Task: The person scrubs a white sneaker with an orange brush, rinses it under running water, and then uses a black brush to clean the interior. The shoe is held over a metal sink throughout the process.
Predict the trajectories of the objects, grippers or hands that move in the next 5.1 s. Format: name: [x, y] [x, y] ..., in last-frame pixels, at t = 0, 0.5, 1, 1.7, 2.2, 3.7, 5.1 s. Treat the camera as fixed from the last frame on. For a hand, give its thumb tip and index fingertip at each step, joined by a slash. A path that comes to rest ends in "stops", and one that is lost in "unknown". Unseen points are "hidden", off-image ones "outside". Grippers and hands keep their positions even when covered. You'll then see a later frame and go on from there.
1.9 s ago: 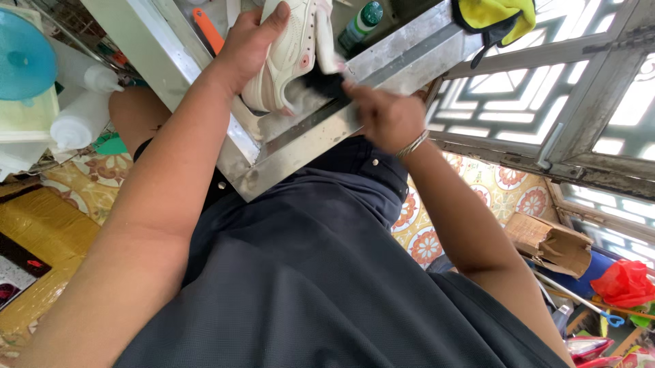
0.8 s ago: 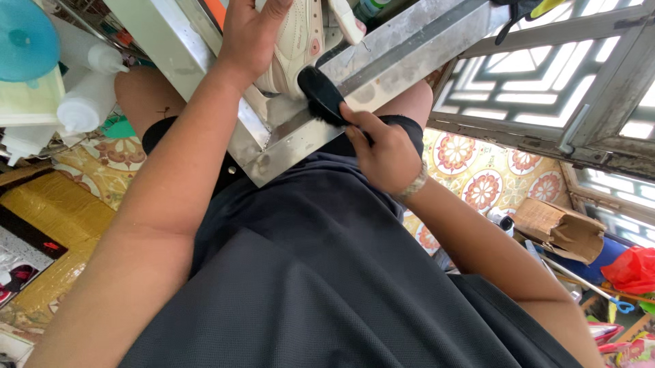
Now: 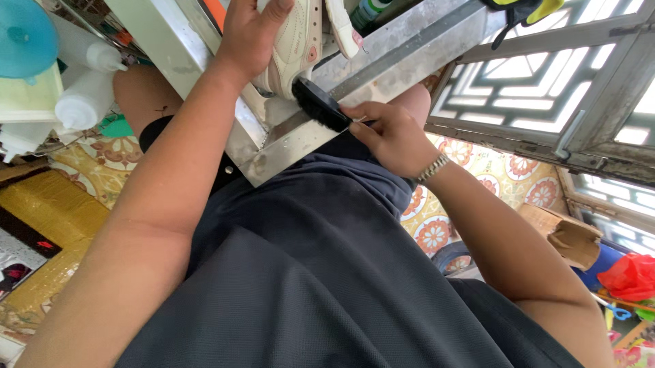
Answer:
white sneaker with pink accents: [299, 43] [293, 39] [299, 35] [292, 26] [295, 37] [283, 12] [281, 12]
black shoe brush: [322, 106] [305, 93] [323, 101] [304, 80] [322, 69] [303, 29] [306, 47]
left hand: [289, 3]/outside [285, 2]/outside outside outside outside outside outside
right hand: [353, 127]/[344, 109] [325, 111]/[320, 93] [348, 130]/[341, 109] [328, 92]/[318, 95] [349, 102]/[338, 72] [313, 16]/outside [313, 8]/outside

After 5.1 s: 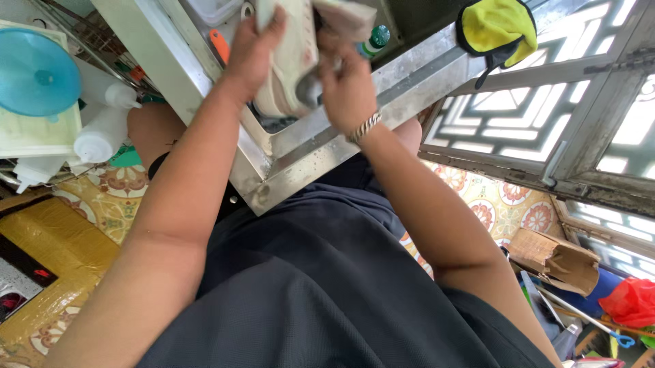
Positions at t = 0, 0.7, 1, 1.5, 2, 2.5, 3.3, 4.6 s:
white sneaker with pink accents: [291, 56] [277, 40] [253, 17] [225, 10] outside [297, 25] [306, 42] [303, 40]
black shoe brush: [312, 87] [293, 70] [363, 26] [302, 78] [358, 32] [311, 60] [334, 52] [314, 82]
left hand: [276, 8]/[289, 12] outside outside outside outside outside outside/[322, 9] outside/[315, 7]
right hand: [319, 55]/[319, 36] [312, 82]/[310, 66] [381, 60]/[380, 36] [317, 83]/[321, 74] [389, 87]/[382, 47] [329, 77]/[323, 54] [335, 63]/[332, 44] [328, 97]/[326, 77]

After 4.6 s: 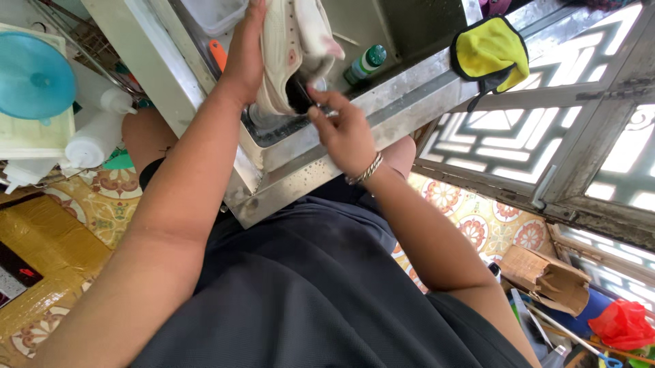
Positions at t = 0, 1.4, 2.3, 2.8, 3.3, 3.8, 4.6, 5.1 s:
white sneaker with pink accents: [291, 53] [244, 31] [285, 70] [307, 91] [300, 92] [300, 96] stops
black shoe brush: [301, 95] hidden hidden [258, 136] stops
pale grey scrub brush: hidden hidden [351, 82] [336, 107] [312, 120] [322, 118] [336, 115] [314, 123]
left hand: [265, 3]/[304, 21] outside [251, 15]/[288, 21] [303, 51]/[321, 67] [298, 49]/[319, 71] [297, 56]/[313, 72] [293, 59]/[306, 57] [299, 52]/[316, 60]
right hand: [314, 110]/[313, 90] [258, 51]/[261, 38] [368, 113]/[357, 82] [352, 115]/[348, 95] [328, 135]/[323, 119] [342, 119]/[338, 110] [341, 129]/[336, 103] [329, 135]/[322, 130]

